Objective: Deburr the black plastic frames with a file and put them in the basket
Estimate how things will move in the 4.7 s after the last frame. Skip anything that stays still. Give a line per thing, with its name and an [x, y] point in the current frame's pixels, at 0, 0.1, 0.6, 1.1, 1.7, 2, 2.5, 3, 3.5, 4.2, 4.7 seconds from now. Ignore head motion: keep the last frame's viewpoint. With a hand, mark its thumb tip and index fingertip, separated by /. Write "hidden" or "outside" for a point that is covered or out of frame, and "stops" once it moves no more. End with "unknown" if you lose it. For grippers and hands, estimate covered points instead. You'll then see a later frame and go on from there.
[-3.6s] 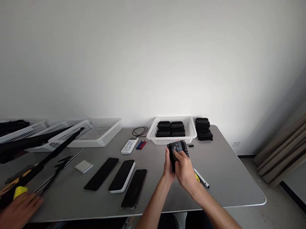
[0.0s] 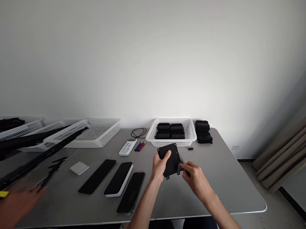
black plastic frame: [170, 160] [169, 158] [170, 159] [177, 166] [178, 165] [179, 166] [179, 167] [173, 164] [174, 161] stops
gray abrasive cloth: [181, 163] [181, 168] [181, 167] [180, 150] [179, 150] [181, 149] [181, 155] [182, 165] [171, 170] [173, 177] [176, 170]
left hand: [171, 150]/[169, 149] [170, 149]/[168, 148] [172, 150]/[169, 148] [168, 152]/[173, 150] [165, 151]/[171, 149] [168, 152]/[171, 150] [170, 152]/[172, 151] [163, 151]/[169, 151] [161, 150]/[170, 149] [163, 153]/[167, 152] unknown
right hand: [186, 170]/[177, 168] [187, 172]/[179, 171] [186, 173]/[177, 169] [182, 154]/[177, 149] [183, 155]/[177, 150] [184, 154]/[178, 148] [186, 161]/[179, 155] [188, 171]/[179, 165] [173, 180]/[168, 179] [179, 180]/[171, 182] [182, 172]/[173, 169]

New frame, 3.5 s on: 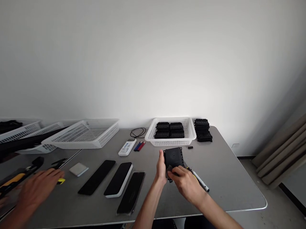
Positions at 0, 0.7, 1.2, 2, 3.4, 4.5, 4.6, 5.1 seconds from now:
gray abrasive cloth: [171, 170] [172, 177] [176, 170] [187, 163] [192, 156] [182, 157] [183, 157] [184, 160]
right hand: [173, 179]/[168, 179] [178, 180]/[170, 182] [182, 171]/[173, 169] [187, 153]/[186, 151] [193, 158]/[186, 154] [187, 164]/[178, 158] [187, 164]/[179, 158] [190, 164]/[183, 163]

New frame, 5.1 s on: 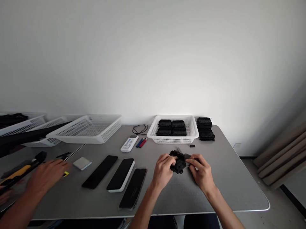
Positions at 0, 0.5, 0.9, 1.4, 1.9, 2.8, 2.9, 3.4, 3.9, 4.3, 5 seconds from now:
black plastic frame: [177, 162] [180, 163] [177, 160] [181, 167] [179, 167] [168, 159] [168, 160] [173, 157] [182, 156] [181, 154] [184, 151]
gray abrasive cloth: [188, 160] [191, 172] [187, 172] [184, 152] [191, 151] [183, 179] stops
white marker pen: [205, 182] [205, 182] [205, 182] [205, 182] [205, 182] [205, 182] [205, 179] [206, 167] [199, 158] [201, 157] [203, 155]
left hand: [169, 164]/[175, 169] [172, 164]/[178, 170] [171, 159]/[174, 153] [180, 164]/[180, 158] [177, 164]/[176, 157] [156, 155]/[167, 150] [156, 155]/[168, 150] [165, 152]/[175, 150] [178, 152]/[179, 148] [176, 150]/[179, 145] [178, 156]/[176, 149]
right hand: [193, 164]/[186, 162] [189, 160]/[188, 155] [187, 161]/[187, 155] [187, 151]/[180, 149] [192, 150]/[187, 151] [198, 170]/[195, 168] [202, 173]/[202, 171] [207, 172]/[207, 170] [195, 162]/[198, 155] [189, 158]/[195, 152] [192, 153]/[196, 150]

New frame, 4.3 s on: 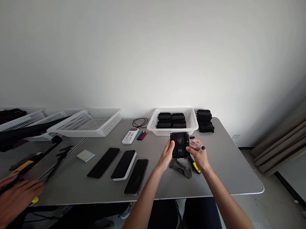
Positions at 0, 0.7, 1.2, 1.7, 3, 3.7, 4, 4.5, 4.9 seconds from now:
white marker pen: [197, 145] [200, 143] [198, 148] [192, 147] [192, 151] [195, 151] [194, 144] [193, 144] [202, 145]
left hand: [174, 141]/[177, 137] [177, 147]/[175, 141] [176, 147]/[174, 141] [177, 148]/[175, 142] [177, 147]/[174, 143] [177, 147]/[173, 143] [180, 150]/[176, 144] [180, 151]/[176, 145] [177, 150]/[174, 145]
right hand: [187, 148]/[193, 143] [190, 144]/[195, 140] [191, 149]/[189, 155] [185, 149]/[186, 156] [187, 151]/[183, 149] [189, 150]/[186, 145] [189, 143]/[186, 138] [189, 144]/[186, 138] [194, 145]/[195, 137]

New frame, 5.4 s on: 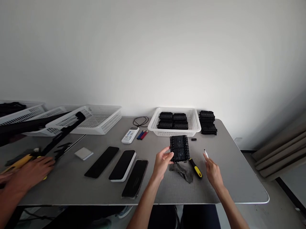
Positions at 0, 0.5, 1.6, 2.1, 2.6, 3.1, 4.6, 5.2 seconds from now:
black plastic frame: [179, 148] [181, 152] [166, 122] [164, 125] stops
black plastic frame: [209, 128] [209, 128] [209, 128] [209, 128] [209, 128] [207, 127] [169, 156] [168, 155]
white marker pen: [207, 156] [203, 165] stops
left hand: [175, 152]/[173, 147] [176, 153]/[175, 148] [162, 117]/[160, 116] [164, 124]/[163, 122] [163, 122]/[161, 119] [151, 145]/[152, 141] [163, 159]/[164, 156] [161, 159]/[163, 156]
right hand: [207, 163]/[203, 154] [201, 156]/[199, 150] [169, 120]/[171, 119] [166, 127]/[168, 126] [166, 125]/[168, 125] [208, 126]/[204, 122] [192, 164]/[192, 153] [196, 168]/[192, 161]

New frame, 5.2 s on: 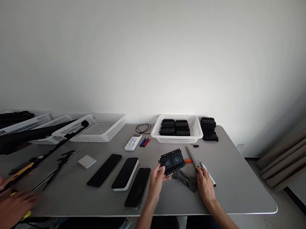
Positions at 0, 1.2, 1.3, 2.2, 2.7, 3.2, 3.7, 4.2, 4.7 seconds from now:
black plastic frame: [172, 162] [175, 160] [175, 158] [188, 131] [189, 129] [186, 130] [187, 130] [191, 132] [191, 133]
file with yellow and black handle: [197, 165] [197, 157] stops
orange lighter: [188, 161] hidden hidden [204, 128] [206, 127] [201, 129] [195, 135] [186, 140] [187, 141]
left hand: [166, 166]/[166, 163] [169, 164]/[168, 160] [168, 162]/[167, 158] [180, 132]/[178, 129] [182, 130]/[182, 128] [179, 133]/[181, 130] [180, 133]/[181, 132] [182, 135]/[183, 138] [182, 136]/[183, 140]
right hand: [200, 176]/[196, 168] [188, 162]/[184, 165] [187, 161]/[184, 163] [198, 129]/[199, 130] [199, 127]/[200, 130] [196, 127]/[197, 130] [196, 130]/[193, 138] [186, 135]/[185, 141] [187, 137]/[186, 141]

